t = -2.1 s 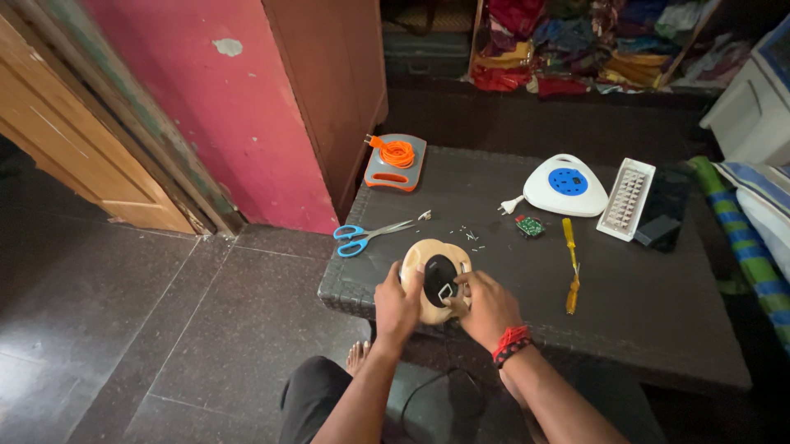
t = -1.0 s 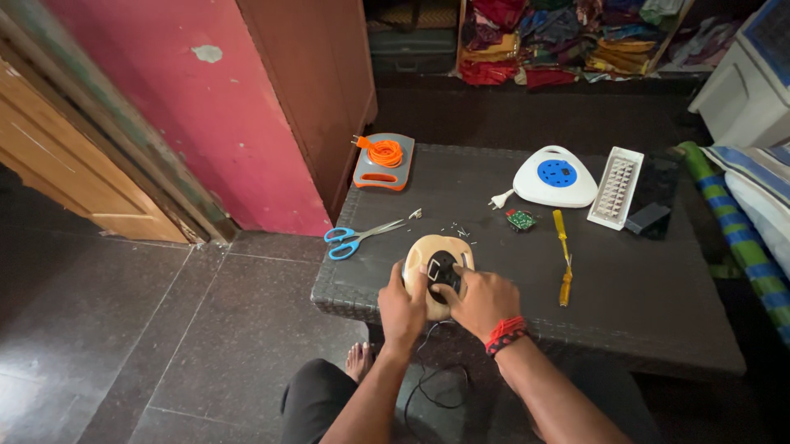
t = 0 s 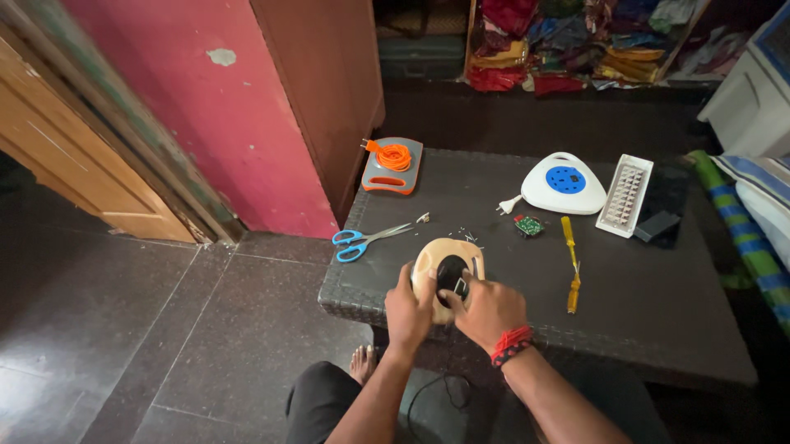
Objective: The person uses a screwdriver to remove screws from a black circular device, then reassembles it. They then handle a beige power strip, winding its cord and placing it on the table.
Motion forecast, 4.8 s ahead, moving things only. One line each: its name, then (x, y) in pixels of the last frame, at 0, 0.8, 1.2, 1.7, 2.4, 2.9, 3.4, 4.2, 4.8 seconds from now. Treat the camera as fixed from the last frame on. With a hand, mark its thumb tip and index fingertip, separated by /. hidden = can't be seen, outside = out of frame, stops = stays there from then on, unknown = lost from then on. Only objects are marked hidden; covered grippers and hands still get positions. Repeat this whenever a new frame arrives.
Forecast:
left hand: (431, 274)/(418, 267) (429, 278)/(437, 278) (433, 277)/(427, 272) (437, 277)/(418, 268) (440, 277)/(429, 267) (444, 279)/(433, 267) (439, 278)/(430, 270) (437, 276)/(425, 268) (433, 275)/(434, 274)
right hand: (444, 294)/(465, 274) (451, 296)/(466, 270) (448, 288)/(471, 304) (443, 297)/(464, 285) (449, 295)/(466, 270) (467, 283)/(458, 293) (451, 290)/(473, 280) (448, 291)/(472, 272) (457, 295)/(468, 271)

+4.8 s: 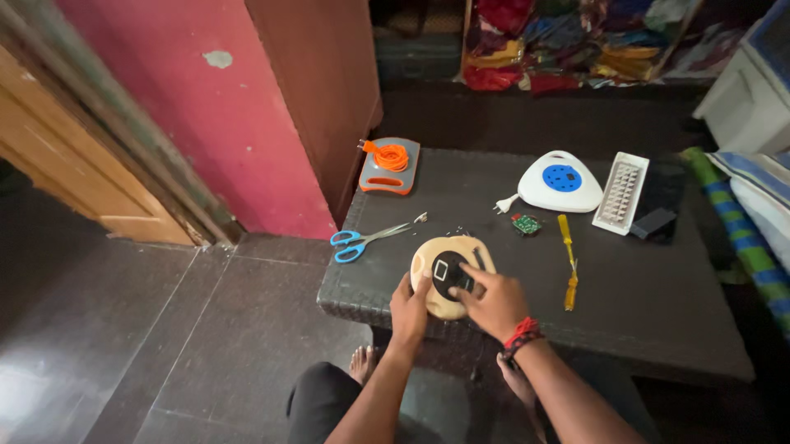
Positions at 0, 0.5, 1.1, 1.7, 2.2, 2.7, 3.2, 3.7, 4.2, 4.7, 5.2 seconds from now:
beige round extension reel: (452, 275) (461, 286) (454, 273) (431, 257) (427, 243) (481, 205) (472, 178) stops
grey and orange extension board: (390, 165) (390, 165) (390, 165) (390, 165) (390, 165) (390, 165) (390, 165) (390, 165) (394, 168) (413, 192) (531, 291)
left hand: (426, 272)/(427, 271) (442, 285)/(432, 273) (433, 275)/(429, 268) (400, 266)/(411, 257) (417, 263)/(414, 252) (423, 249)/(429, 255) (387, 242)/(403, 252) (372, 245)/(389, 253) (360, 245)/(376, 256) (367, 244)/(379, 253) (393, 255)/(384, 249)
right hand: (451, 292)/(461, 268) (459, 280)/(462, 291) (447, 285)/(474, 282) (492, 253)/(484, 278) (477, 259)/(477, 250) (502, 223)/(503, 231) (482, 193)/(488, 196) (393, 193)/(388, 178) (398, 197)/(404, 184) (430, 209)/(432, 204) (520, 320)/(521, 308)

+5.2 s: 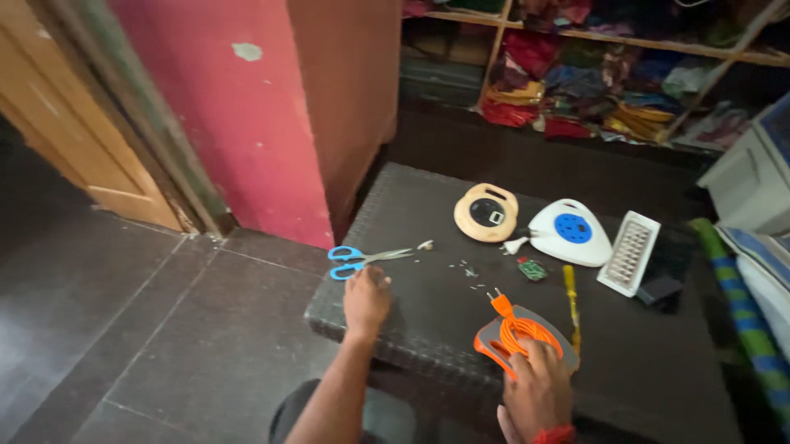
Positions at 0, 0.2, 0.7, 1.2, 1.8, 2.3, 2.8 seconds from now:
grey and orange extension board: (526, 343) (539, 324) (554, 327) (550, 320) (550, 335) stops
blue-handled scissors: (367, 259) (353, 254) (358, 235) (382, 217) (398, 217) stops
small white plug piece: (426, 245) (426, 245) (426, 245) (426, 245) (475, 239) (597, 283) (626, 291)
left hand: (387, 279)/(379, 271) (392, 278)/(376, 255) (382, 251)/(376, 227) (408, 235)/(401, 217) (469, 243)/(463, 235) (587, 286)/(587, 277) (608, 297)/(625, 282)
right hand: (510, 372)/(512, 359) (515, 364)/(517, 346) (507, 349)/(523, 348) (503, 340)/(514, 320) (572, 302)/(580, 293) (582, 300)/(609, 282) (602, 295)/(590, 289)

